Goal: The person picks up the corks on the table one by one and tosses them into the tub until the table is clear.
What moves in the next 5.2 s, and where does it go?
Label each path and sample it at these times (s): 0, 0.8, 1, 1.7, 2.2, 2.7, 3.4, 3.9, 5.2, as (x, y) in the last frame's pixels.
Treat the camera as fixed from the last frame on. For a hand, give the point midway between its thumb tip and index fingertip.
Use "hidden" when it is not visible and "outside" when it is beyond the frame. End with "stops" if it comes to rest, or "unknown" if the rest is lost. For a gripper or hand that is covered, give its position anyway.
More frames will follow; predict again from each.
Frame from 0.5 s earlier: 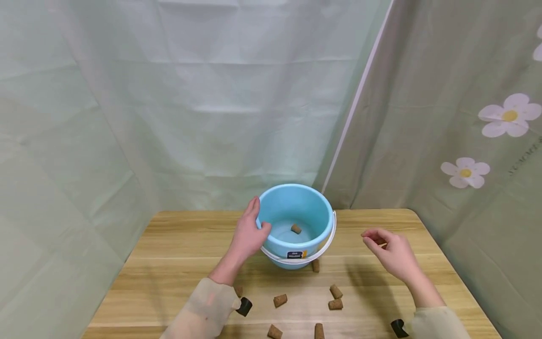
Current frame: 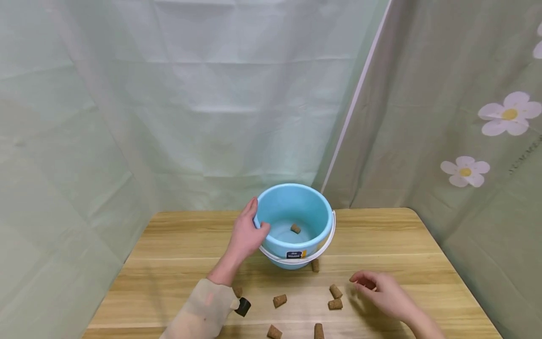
brown cork: (335, 304) (335, 304) (335, 304) (334, 306) (335, 306) (336, 308) (338, 308) (338, 305) (339, 278)
left hand: (251, 211) (251, 211) (251, 211) (255, 211) (253, 210) (254, 198) (254, 200) unknown
right hand: (344, 286) (329, 303) (327, 303) (326, 306) (326, 307) (328, 309) (329, 310) (327, 309) (331, 282)

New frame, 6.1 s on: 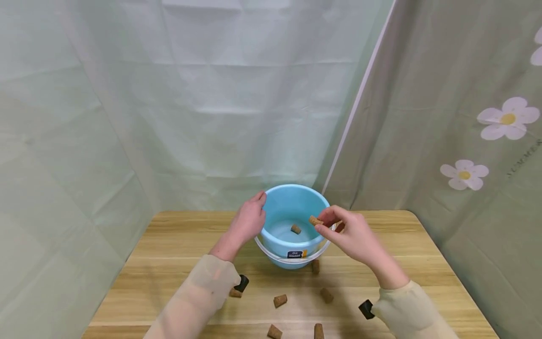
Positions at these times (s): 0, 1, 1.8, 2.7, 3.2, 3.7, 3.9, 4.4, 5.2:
brown cork: (315, 221) (287, 221) hidden hidden hidden hidden hidden hidden hidden
right hand: (308, 227) (279, 224) (279, 221) (302, 235) (320, 259) (326, 280) (324, 291) (319, 302) (316, 302)

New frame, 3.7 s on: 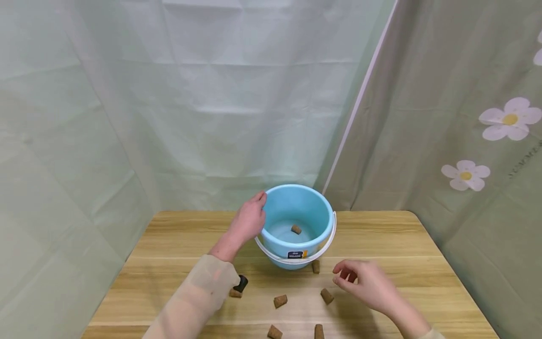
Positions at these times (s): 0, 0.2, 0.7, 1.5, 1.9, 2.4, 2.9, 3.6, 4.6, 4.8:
brown cork: (327, 296) (327, 296) (327, 296) (327, 297) (326, 297) (326, 297) (327, 296) (329, 292) (332, 284) (333, 282)
right hand: (325, 279) (323, 290) (318, 301) (315, 301) (315, 300) (315, 298) (317, 297) (320, 295) (322, 287) (323, 285)

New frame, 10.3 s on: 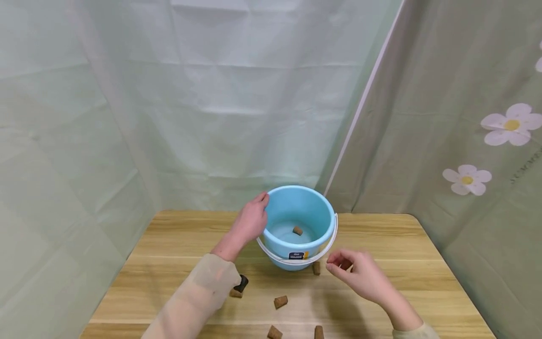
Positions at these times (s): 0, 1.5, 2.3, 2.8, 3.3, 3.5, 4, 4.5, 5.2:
brown cork: (317, 268) (317, 268) (319, 268) (320, 269) (326, 266) (330, 261) (336, 247) (341, 246) (346, 232)
right hand: (318, 268) (305, 268) (307, 273) (310, 272) (318, 269) (321, 265) (327, 249) (332, 248) (337, 234)

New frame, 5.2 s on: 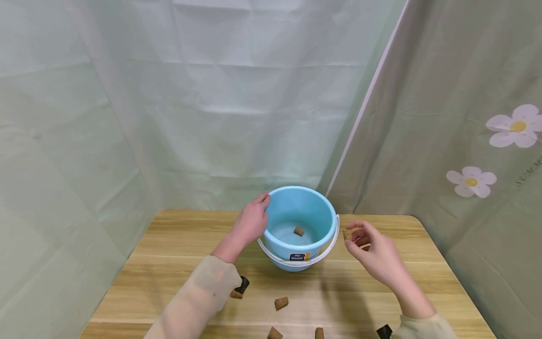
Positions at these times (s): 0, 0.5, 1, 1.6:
brown cork: (347, 234) (328, 225) (308, 217) (301, 220)
right hand: (338, 235) (317, 227) (296, 220) (288, 223)

